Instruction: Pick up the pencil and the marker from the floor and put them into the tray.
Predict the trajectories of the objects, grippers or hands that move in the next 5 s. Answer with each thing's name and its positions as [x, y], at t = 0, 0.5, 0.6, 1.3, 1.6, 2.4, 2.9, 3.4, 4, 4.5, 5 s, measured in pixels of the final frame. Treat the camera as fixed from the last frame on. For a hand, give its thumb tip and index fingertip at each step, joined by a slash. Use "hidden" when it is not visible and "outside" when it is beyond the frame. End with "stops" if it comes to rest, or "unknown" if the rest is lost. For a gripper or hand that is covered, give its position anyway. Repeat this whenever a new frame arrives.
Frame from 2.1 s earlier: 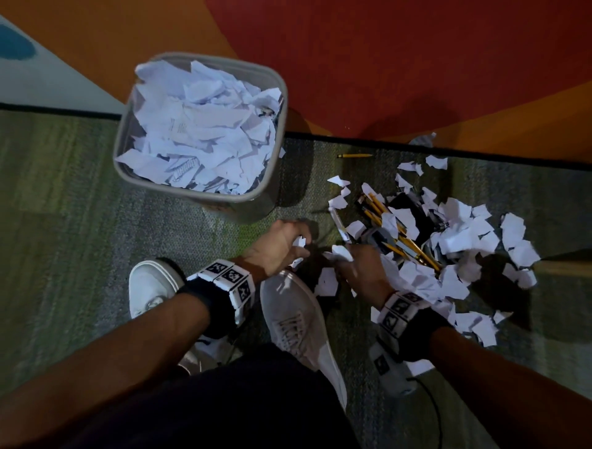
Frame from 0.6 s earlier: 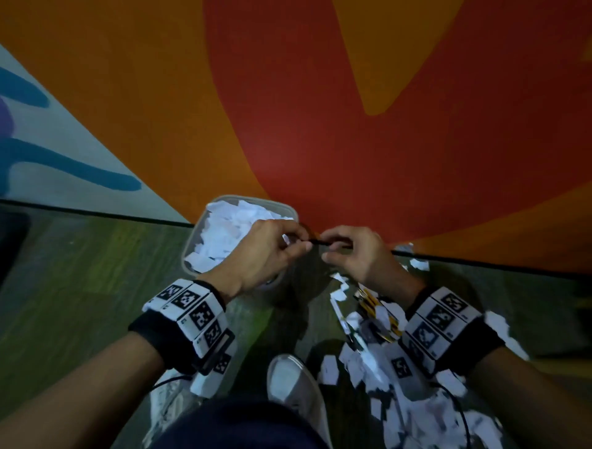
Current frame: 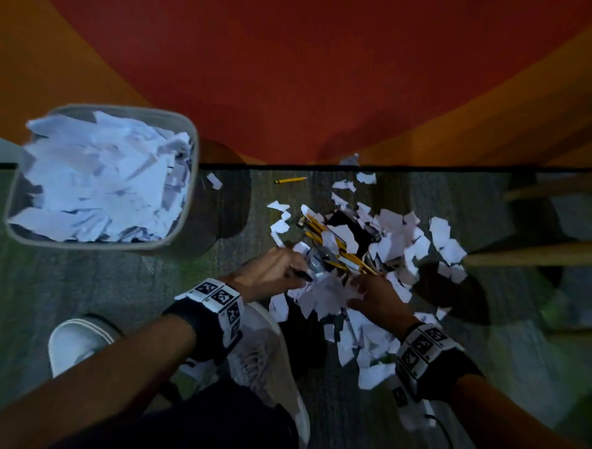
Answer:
handful of torn white paper: [324, 292] [356, 297] [357, 299] [362, 301] [361, 293] [319, 259] [186, 144] [45, 144] [56, 161] [111, 186] [131, 193]
handful of torn white paper: hidden hidden hidden hidden hidden [379, 279] [272, 180] [110, 142] hidden hidden hidden
left hand: [306, 284]/[308, 274] [324, 313]/[347, 287] [320, 312]/[345, 292] [335, 300]/[352, 285] [334, 323]/[359, 301] [320, 246]/[322, 241] [182, 118]/[180, 112] [76, 175]/[79, 148] [70, 181]/[73, 130] [117, 220]/[123, 179] [130, 230]/[137, 215]
right hand: [347, 305]/[351, 290] [351, 322]/[370, 278] [348, 321]/[370, 277] [358, 315]/[387, 294] [339, 314]/[367, 285] [370, 267]/[368, 263] [262, 141]/[260, 119] [107, 146]/[105, 121] [82, 169]/[84, 110] [136, 225]/[159, 190] [159, 228]/[162, 202]

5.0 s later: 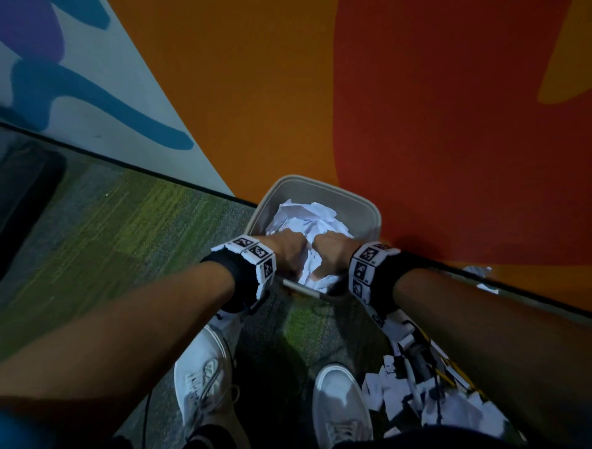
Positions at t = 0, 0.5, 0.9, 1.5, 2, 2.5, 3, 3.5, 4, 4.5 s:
bunch of white paper scraps: hidden hidden hidden [480, 421] [468, 440] [458, 429] [456, 364] [480, 292] [308, 186] hidden
bunch of white paper scraps: hidden hidden hidden hidden hidden hidden [446, 422] [503, 348] [356, 204] hidden
long yellow pencil: hidden hidden hidden hidden [433, 358] [428, 372] [440, 380] [440, 380] hidden hidden
left hand: [293, 271]/[298, 260] [320, 239]/[324, 201] [454, 271]/[458, 249] [456, 416]/[468, 394] [466, 419]/[503, 413] [440, 413]/[467, 421] [431, 358]/[462, 355] [471, 299]/[486, 292] [302, 202]/[303, 205] [333, 210]/[341, 188]
right hand: [312, 277]/[320, 256] [340, 253]/[326, 210] [461, 301]/[448, 256] [489, 447]/[499, 432] [471, 442]/[471, 428] outside/[467, 425] [442, 433]/[443, 422] [485, 335]/[515, 353] [334, 220]/[345, 202] [375, 236]/[375, 194]

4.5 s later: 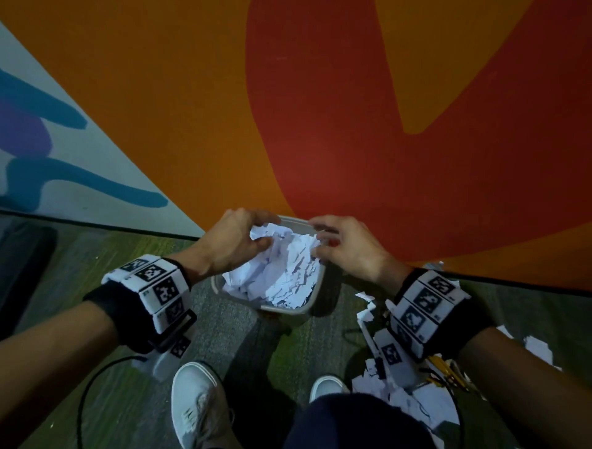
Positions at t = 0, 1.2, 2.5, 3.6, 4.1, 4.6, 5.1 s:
bunch of white paper scraps: hidden hidden [378, 384] [369, 388] [382, 391] [374, 369] [350, 282]
bunch of white paper scraps: hidden hidden [424, 405] [386, 395] [420, 407] [418, 395] [394, 296]
long yellow pencil: hidden [410, 372] [401, 389] stops
left hand: [276, 238]/[281, 219] [390, 377]/[388, 372] [382, 395]/[370, 364] [365, 379]/[365, 383] [370, 404]/[375, 391] [367, 374]/[369, 372] [349, 299]/[335, 299]
right hand: [314, 252]/[310, 219] [434, 385]/[433, 383] [423, 411]/[423, 418] [391, 393]/[387, 393] [422, 417]/[420, 393] [414, 401]/[417, 387] [383, 301]/[386, 304]

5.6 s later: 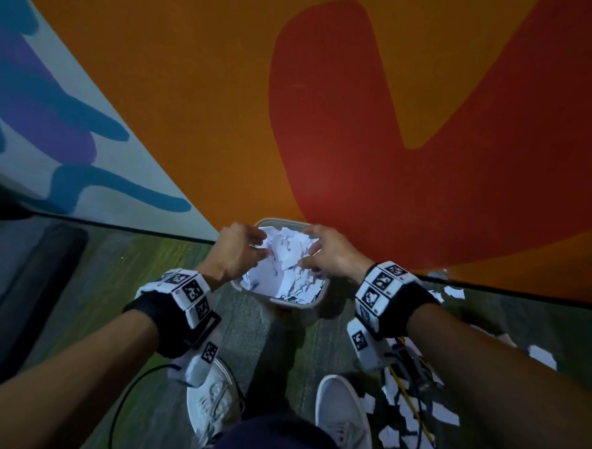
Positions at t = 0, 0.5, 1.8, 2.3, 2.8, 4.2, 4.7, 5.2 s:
bunch of white paper scraps: hidden hidden [390, 387] [405, 418] [396, 404] hidden hidden hidden
left hand: [269, 252]/[265, 239] [359, 334]/[360, 326] [387, 382]/[394, 387] [394, 434]/[399, 428] [395, 401]/[392, 399] [290, 244]/[299, 238] [326, 293]/[332, 290] [355, 357]/[361, 357]
right hand: [301, 264]/[303, 233] [381, 351]/[382, 348] [421, 421]/[417, 411] [412, 421]/[401, 381] [410, 410]/[400, 405] [330, 251]/[330, 247] [383, 302]/[381, 302] [415, 385]/[415, 388]

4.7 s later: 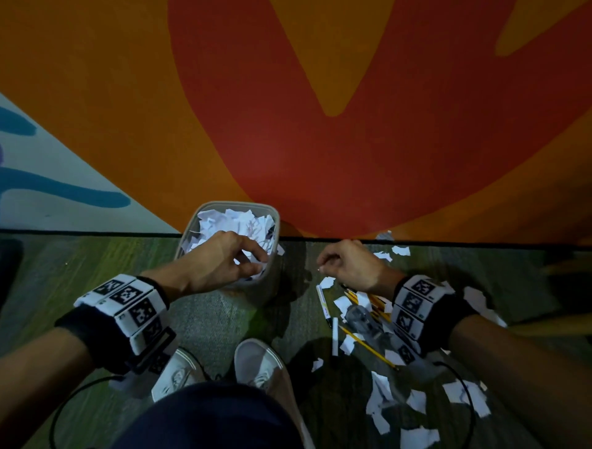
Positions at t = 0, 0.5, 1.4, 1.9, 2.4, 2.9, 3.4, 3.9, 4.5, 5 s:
small white paper scrap: [317, 365] [317, 365] [319, 346] [264, 247] hidden hidden hidden hidden hidden hidden
small white paper scrap: hidden hidden [353, 334] [285, 244] hidden hidden hidden hidden hidden hidden
bunch of white paper scraps: [379, 398] [379, 398] [379, 398] [379, 398] [379, 398] [379, 398] [379, 398] [387, 411] [393, 404] [383, 392]
torn white paper piece: [419, 438] [419, 438] [419, 438] [419, 438] [419, 438] [419, 438] [419, 438] [419, 438] [416, 437] [407, 399]
left hand: [261, 266]/[267, 263] [306, 322]/[312, 321] [315, 349]/[319, 347] [257, 251]/[259, 253] [244, 242]/[245, 237] [340, 308]/[342, 306] [382, 388]/[389, 380] [375, 393]/[390, 387] [392, 417]/[404, 387] [370, 388]/[378, 388]
right hand: [321, 268]/[321, 268] [363, 338]/[362, 340] [348, 338]/[348, 341] [281, 246]/[278, 243] [283, 251]/[276, 240] [381, 315]/[377, 309] [406, 395]/[404, 394] [420, 408]/[418, 392] outside/[416, 418] [411, 406]/[405, 404]

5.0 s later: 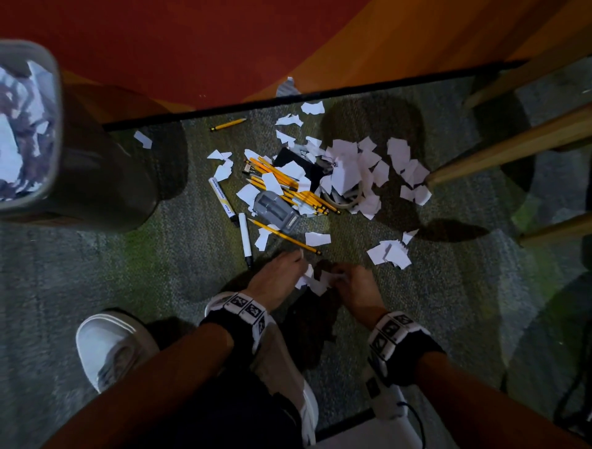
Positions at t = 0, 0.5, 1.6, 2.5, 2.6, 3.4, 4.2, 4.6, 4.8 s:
bunch of white paper scraps: [305, 277] [286, 273] [217, 221] outside outside hidden hidden hidden hidden
torn white paper piece: [328, 279] [306, 280] [300, 227] outside outside hidden hidden hidden hidden
left hand: [292, 277]/[300, 274] [280, 266]/[286, 264] [222, 222]/[232, 224] outside outside [143, 132]/[151, 131] [273, 249]/[261, 227] [264, 239]/[266, 231] [266, 235]/[263, 224]
right hand: [335, 281]/[329, 281] [313, 296]/[313, 287] [297, 226]/[316, 238] outside outside [187, 163]/[188, 151] [311, 281]/[308, 270] [328, 248]/[334, 255] [322, 242]/[322, 225]

